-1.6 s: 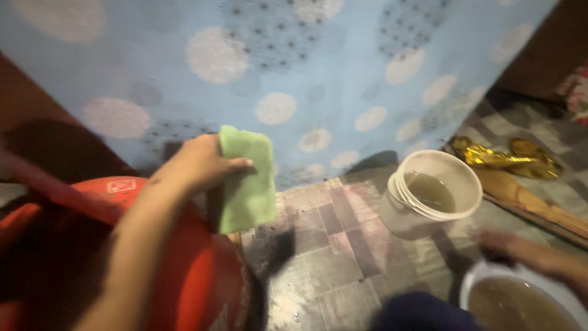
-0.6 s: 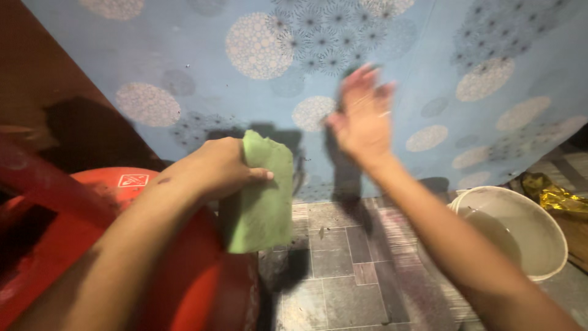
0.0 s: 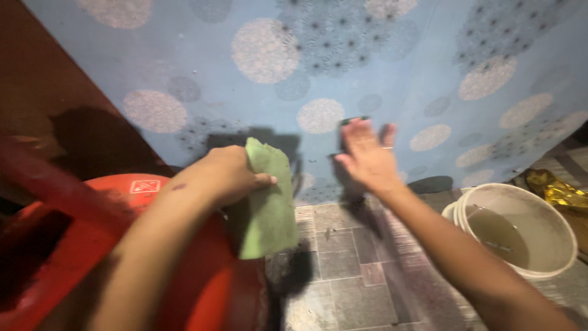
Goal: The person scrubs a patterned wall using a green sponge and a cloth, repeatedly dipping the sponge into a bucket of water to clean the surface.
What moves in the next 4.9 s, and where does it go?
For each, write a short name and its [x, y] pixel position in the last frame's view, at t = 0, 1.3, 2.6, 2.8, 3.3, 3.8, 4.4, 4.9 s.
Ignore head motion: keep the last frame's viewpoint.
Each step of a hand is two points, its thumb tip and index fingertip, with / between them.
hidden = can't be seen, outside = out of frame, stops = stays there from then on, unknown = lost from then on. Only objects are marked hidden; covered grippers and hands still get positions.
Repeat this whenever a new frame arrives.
light green cloth: [268, 200] [226, 178] [281, 199] [282, 198] [387, 62] [387, 25] [357, 133] [391, 65]
dark green scouring sponge: [355, 124] [245, 114] [282, 114] [293, 123] [224, 85] [200, 73] [200, 78] [209, 83]
left hand: [276, 183]/[252, 179] [214, 133]/[178, 103] [289, 180]/[289, 155] [285, 170]/[285, 158] [267, 98]/[234, 71] [235, 80]/[205, 59] [228, 88]/[203, 62] [231, 96]/[213, 70]
right hand: [336, 150]/[345, 113] [249, 144]/[238, 110] [291, 125]/[284, 103] [321, 118]/[288, 126] [455, 38]/[423, 43] [386, 84]/[395, 11] [350, 168]/[343, 161] [399, 111]/[384, 68]

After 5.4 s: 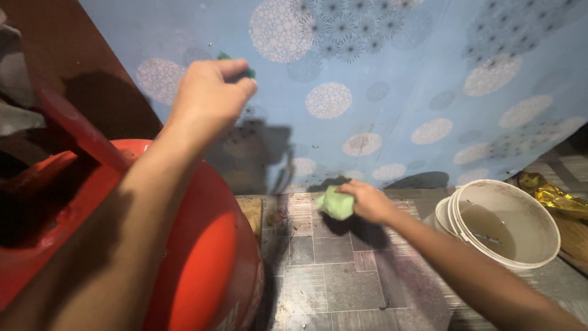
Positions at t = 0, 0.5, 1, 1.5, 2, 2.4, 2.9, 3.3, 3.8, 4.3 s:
light green cloth: [336, 202] [322, 168] [319, 194] [301, 166] [296, 165] [291, 165] [287, 169] stops
dark green scouring sponge: [236, 68] [297, 67] [350, 67] [397, 66] [372, 102] [369, 104] [365, 135] [378, 136] [379, 138] [382, 133]
left hand: [251, 85]/[244, 63] [321, 146]/[305, 136] [323, 195]/[317, 172] [307, 166]/[297, 147] [302, 163]/[289, 143] [298, 163]/[285, 145] [295, 166]/[279, 148] [294, 166]/[279, 147] [295, 167]/[277, 149] [293, 166]/[273, 149]
right hand: [355, 198]/[336, 188] [349, 165]/[323, 145] [327, 156]/[313, 147] [397, 103]/[402, 69] [344, 132]/[369, 105] [342, 133]/[364, 107] [341, 141]/[363, 114] [352, 145]/[378, 120] [357, 146]/[379, 121] [358, 153]/[377, 129]

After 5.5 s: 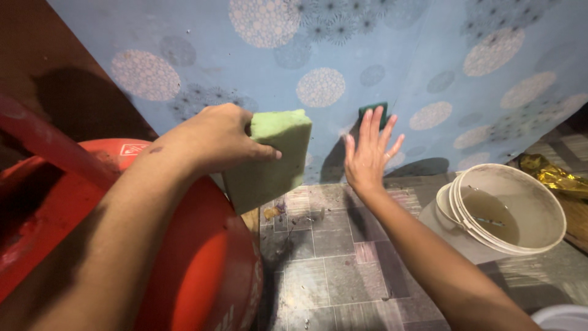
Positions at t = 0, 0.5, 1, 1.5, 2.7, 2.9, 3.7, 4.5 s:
light green cloth: [270, 159] [268, 161] [247, 143] [246, 138] [223, 124] stops
dark green scouring sponge: [373, 116] [367, 127] [385, 116] [357, 120] [367, 78] [324, 132] [366, 102] [361, 125]
left hand: [274, 157]/[256, 140] [272, 156]/[254, 139] [250, 134]/[219, 128] [249, 132]/[219, 121] [211, 118]/[195, 110] [213, 118]/[195, 109] [221, 121]/[200, 112] [223, 122]/[198, 114]
right hand: [347, 143]/[368, 117] [345, 142]/[360, 115] [345, 136]/[372, 111] [326, 144]/[352, 118] [332, 122]/[362, 98] [314, 148]/[324, 118] [334, 139]/[365, 116] [336, 150]/[357, 126]

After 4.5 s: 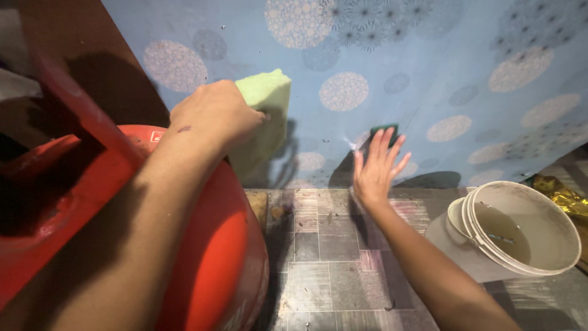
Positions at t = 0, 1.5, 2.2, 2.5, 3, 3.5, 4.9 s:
light green cloth: [263, 121] [270, 127] [267, 135] [266, 134] [268, 131] [249, 89] [242, 82]
dark green scouring sponge: [384, 135] [405, 131] [435, 117] [397, 124] [364, 148] [371, 126] [392, 105]
left hand: [261, 119]/[236, 109] [271, 125]/[241, 114] [270, 128]/[241, 121] [270, 128]/[241, 122] [270, 127]/[243, 121] [248, 79]/[213, 77] [243, 71]/[201, 62]
right hand: [357, 158]/[380, 136] [376, 152]/[403, 130] [397, 128]/[436, 110] [371, 138]/[404, 116] [347, 158]/[362, 133] [347, 141]/[367, 116] [355, 128]/[389, 104]

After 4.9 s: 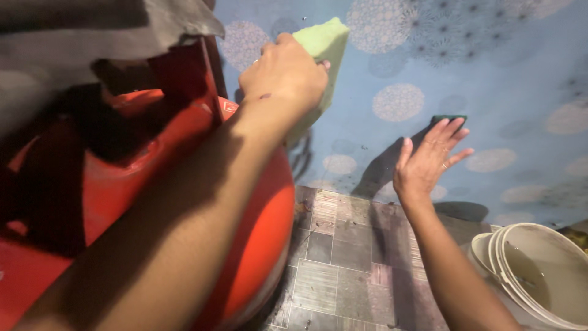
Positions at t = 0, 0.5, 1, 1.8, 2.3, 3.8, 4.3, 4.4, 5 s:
light green cloth: [318, 74] [321, 78] [321, 82] [322, 82] [321, 89] [324, 93] [326, 96] stops
dark green scouring sponge: [448, 124] [422, 124] [386, 116] [369, 126] [377, 118] [371, 140] [378, 151] [390, 136] [384, 151]
left hand: [323, 62]/[283, 47] [325, 65]/[286, 51] [325, 71]/[289, 58] [326, 76]/[290, 62] [325, 78]/[291, 63] [328, 84]/[297, 76] [330, 87]/[300, 80] stops
right hand: [404, 140]/[445, 123] [383, 144]/[417, 120] [354, 144]/[373, 119] [352, 142]/[367, 116] [357, 145]/[373, 120] [356, 150]/[364, 124] [361, 164]/[370, 141] [368, 158]/[382, 137] [365, 161]/[378, 139]

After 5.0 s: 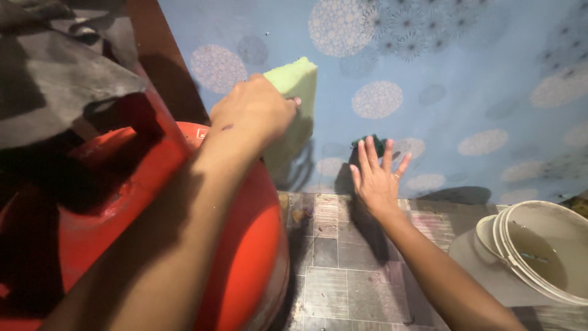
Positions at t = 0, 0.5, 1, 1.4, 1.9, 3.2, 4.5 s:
light green cloth: [292, 110] [295, 108] [293, 109] [293, 106] [295, 108] [299, 119] [293, 129]
dark green scouring sponge: [368, 148] [369, 131] [359, 146] [360, 142] [355, 127] [361, 122] [383, 120]
left hand: [296, 100]/[266, 96] [298, 99]/[269, 96] [297, 99]/[268, 96] [297, 98]/[270, 95] [301, 100]/[274, 97] [305, 107]/[276, 108] [299, 114]/[277, 109]
right hand: [351, 161]/[360, 137] [353, 158]/[365, 134] [343, 156]/[347, 132] [348, 152]/[351, 128] [340, 147]/[345, 123] [343, 143]/[355, 118] [363, 145]/[385, 119]

